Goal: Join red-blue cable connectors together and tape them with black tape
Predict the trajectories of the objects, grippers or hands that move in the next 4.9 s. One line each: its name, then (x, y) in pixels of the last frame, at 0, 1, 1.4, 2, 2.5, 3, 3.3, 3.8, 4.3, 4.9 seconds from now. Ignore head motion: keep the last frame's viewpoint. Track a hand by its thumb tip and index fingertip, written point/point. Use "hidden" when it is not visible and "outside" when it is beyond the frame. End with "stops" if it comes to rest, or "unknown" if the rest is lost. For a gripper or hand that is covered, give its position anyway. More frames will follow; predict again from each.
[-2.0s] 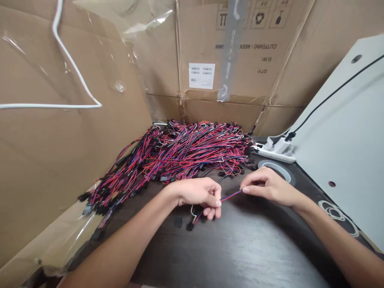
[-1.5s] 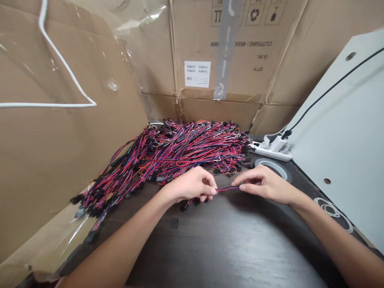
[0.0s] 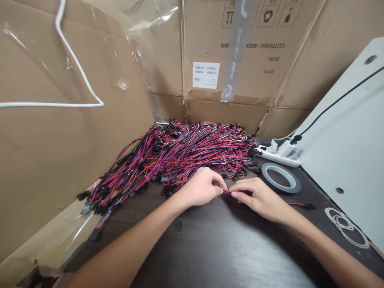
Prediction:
red-blue cable with black connectors: (230, 193) (234, 206) (238, 205) (227, 212) (226, 209) (222, 206) (223, 209) (227, 212) (224, 215) (222, 201)
left hand: (220, 192)/(227, 195) (238, 211)/(232, 212) (242, 207)/(238, 220) (233, 214)/(225, 224) (234, 214)/(222, 219) (232, 212)/(219, 213) (227, 217)/(221, 218) (231, 220)/(223, 224) (225, 221)/(218, 225) (212, 203)/(213, 203)
right hand: (230, 191)/(229, 201) (234, 204)/(234, 216) (235, 203)/(235, 215) (227, 208)/(230, 222) (227, 207)/(229, 221) (221, 206)/(222, 218) (223, 210)/(224, 222) (226, 214)/(226, 226) (225, 216)/(222, 227) (226, 201)/(224, 204)

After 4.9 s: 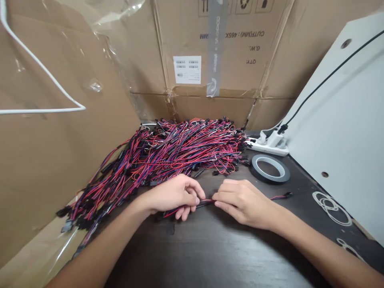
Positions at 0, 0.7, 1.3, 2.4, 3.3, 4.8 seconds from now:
red-blue cable with black connectors: (212, 201) (229, 205) stops
roll of black tape: (270, 169) (264, 164) (208, 176) (205, 190) (203, 189) (206, 179)
small gray utility knife: hidden hidden hidden hidden (232, 195) (227, 180)
left hand: (203, 204)/(205, 203) (204, 182)/(204, 188) (220, 205)/(221, 185) (223, 216)/(218, 214) (210, 208)/(200, 209) (216, 195)/(214, 195)
right hand: (217, 200)/(216, 203) (261, 171)/(263, 173) (220, 196)/(220, 199) (228, 202)/(222, 197) (230, 184)/(234, 191) (228, 178)/(230, 188)

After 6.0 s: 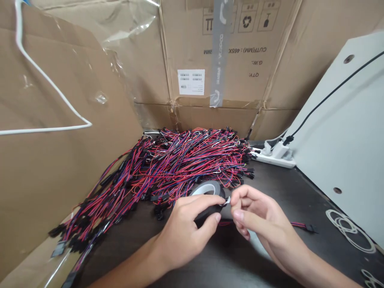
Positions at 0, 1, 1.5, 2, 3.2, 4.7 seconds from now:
roll of black tape: (208, 200) (205, 203) (205, 204) (204, 202) (203, 203) (202, 206)
small gray utility knife: (247, 228) (251, 218) (251, 224) (250, 226) hidden (247, 228)
left hand: (216, 213)/(226, 205) (212, 221)/(226, 200) (218, 218)/(231, 216) (215, 215)/(226, 223) (218, 217)/(226, 215) (214, 219)/(212, 228)
right hand: (231, 209)/(234, 209) (227, 208)/(230, 221) (224, 215)/(229, 227) (221, 217)/(228, 224) (225, 214)/(228, 225) (223, 217)/(224, 234)

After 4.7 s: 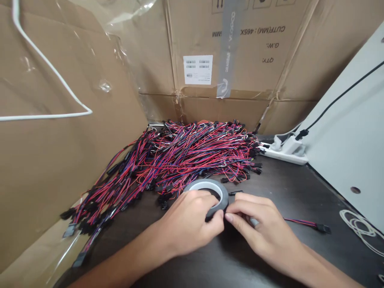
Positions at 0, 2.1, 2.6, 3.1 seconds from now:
roll of black tape: (206, 198) (209, 187) (207, 191) (208, 186)
small gray utility knife: (253, 222) hidden hidden outside
left hand: (218, 212)/(215, 220) (212, 192)/(212, 203) (216, 203)/(214, 209) (214, 202)/(217, 198)

